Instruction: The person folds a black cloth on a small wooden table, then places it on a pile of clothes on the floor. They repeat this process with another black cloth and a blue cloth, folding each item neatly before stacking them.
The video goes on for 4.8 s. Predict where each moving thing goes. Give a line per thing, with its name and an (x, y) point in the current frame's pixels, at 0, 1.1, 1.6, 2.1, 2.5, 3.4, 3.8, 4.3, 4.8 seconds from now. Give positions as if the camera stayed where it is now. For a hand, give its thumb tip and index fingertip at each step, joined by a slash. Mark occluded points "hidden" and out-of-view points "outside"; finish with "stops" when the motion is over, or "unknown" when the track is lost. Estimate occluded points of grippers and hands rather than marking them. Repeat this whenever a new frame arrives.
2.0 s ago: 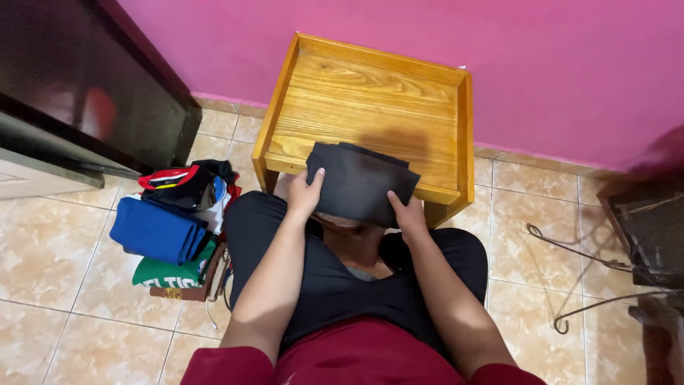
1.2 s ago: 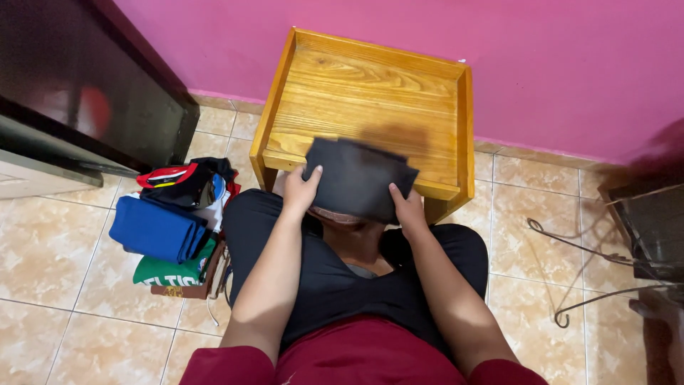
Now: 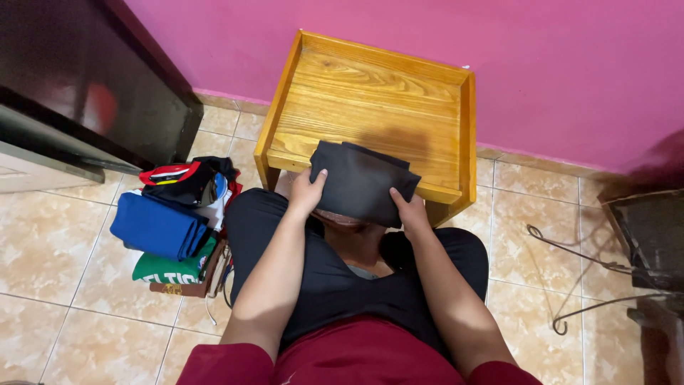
left hand: (328, 170)/(320, 170) (325, 167)/(317, 169) (318, 179)/(314, 157) (325, 179)/(319, 171) (317, 178)/(316, 158) (327, 172)/(319, 163) (323, 183)/(318, 160) (329, 173)/(319, 169) (324, 185)/(320, 163)
right hand: (393, 185)/(400, 187) (391, 193)/(400, 190) (387, 198)/(391, 189) (389, 192)/(397, 187) (388, 197)/(394, 183) (397, 191)/(405, 185) (391, 199)/(396, 192) (392, 189)/(398, 190) (385, 200)/(394, 185)

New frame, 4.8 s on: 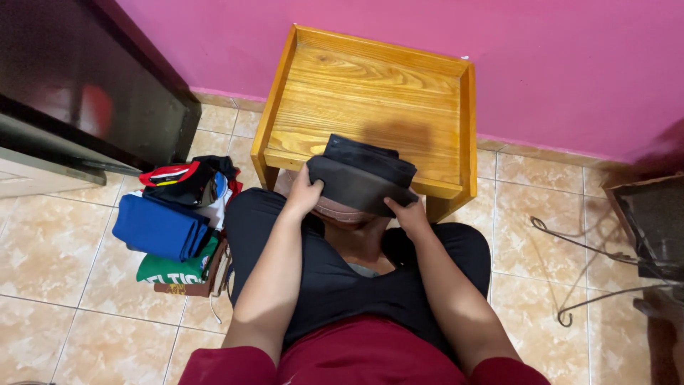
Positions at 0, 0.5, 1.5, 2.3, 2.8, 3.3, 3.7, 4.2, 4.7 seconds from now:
right hand: (384, 197)/(393, 181) (387, 187)/(396, 185) (394, 190)/(404, 180) (386, 198)/(395, 185) (396, 189)/(408, 187) (387, 199)/(396, 182) (394, 189)/(406, 180) (388, 196)/(397, 179) (393, 191)/(403, 177)

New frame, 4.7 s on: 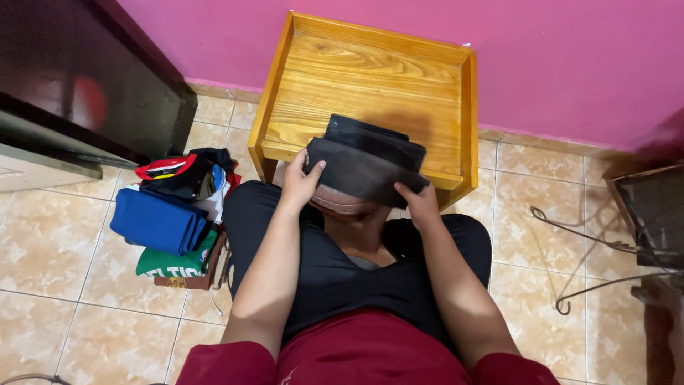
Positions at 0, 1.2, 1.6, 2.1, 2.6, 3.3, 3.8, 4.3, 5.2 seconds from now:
folded black cloth: (367, 164) (362, 176) (367, 162) (368, 160) (366, 160) (360, 177) (365, 167) (360, 177) (363, 168)
left hand: (325, 164)/(318, 146) (325, 165)/(320, 158) (322, 167)/(318, 146) (322, 165)/(321, 144) (322, 168)/(315, 145) (320, 162)/(317, 161) (322, 178)/(320, 153) (325, 167)/(320, 160) (323, 169)/(317, 146)

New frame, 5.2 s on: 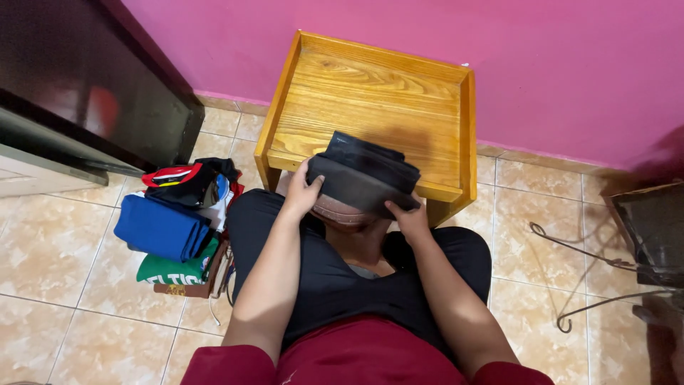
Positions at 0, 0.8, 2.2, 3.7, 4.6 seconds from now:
left hand: (324, 177)/(318, 155) (321, 183)/(320, 159) (326, 165)/(318, 172) (341, 163)/(332, 177) (346, 178)/(336, 171)
right hand: (384, 200)/(397, 183) (388, 201)/(401, 178) (411, 154)/(423, 144) (364, 169)/(369, 150) (367, 161)/(377, 143)

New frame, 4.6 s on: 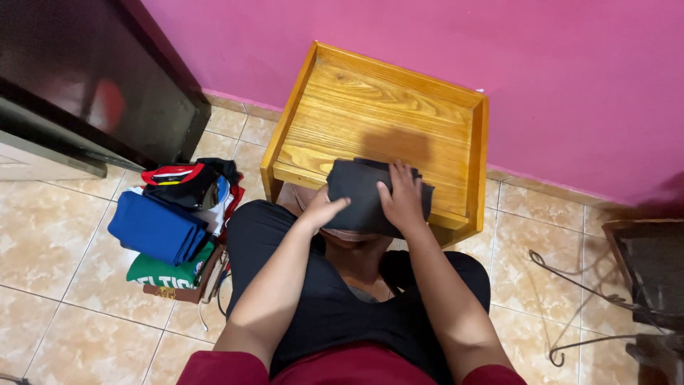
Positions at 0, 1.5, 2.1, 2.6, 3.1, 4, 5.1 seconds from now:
folded black cloth: (377, 199) (374, 199) (374, 197) (373, 187) (383, 199) (243, 177) (110, 211)
left hand: (356, 199)/(345, 190) (351, 185)/(348, 192) (347, 192)/(339, 191) (356, 194)/(332, 186) (363, 206)/(347, 186) (233, 215)/(230, 204) (109, 233)/(101, 235)
right hand: (379, 184)/(390, 165) (397, 186)/(410, 171) (401, 204)/(426, 190) (400, 209)/(433, 207) (406, 213)/(395, 216) (341, 247)/(333, 232) (346, 237)/(341, 229)

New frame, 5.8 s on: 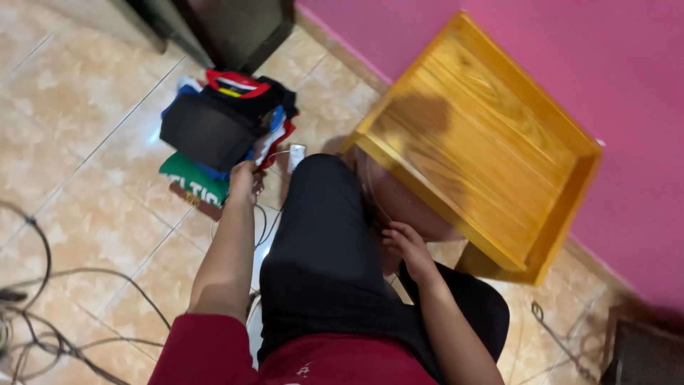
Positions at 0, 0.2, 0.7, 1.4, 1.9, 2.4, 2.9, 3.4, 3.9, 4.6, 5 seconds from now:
left hand: (256, 162)/(258, 163) (321, 156)/(317, 149) (389, 261)/(378, 246) (400, 262)/(389, 245) (398, 257)/(388, 241) (396, 253)/(387, 237) (396, 250)/(391, 235) (394, 249)/(389, 235) (395, 248)/(387, 236) (383, 238)/(370, 225) (383, 239)/(370, 226)
right hand: (394, 231)/(391, 223) (393, 237)/(393, 225) (420, 296)/(415, 285) (439, 299)/(443, 301) (444, 305)/(443, 311) (483, 292)/(495, 281) (487, 316)/(487, 304) (531, 319)/(542, 307) (516, 313)/(520, 303) (469, 307)/(479, 298) (467, 297)/(470, 292)

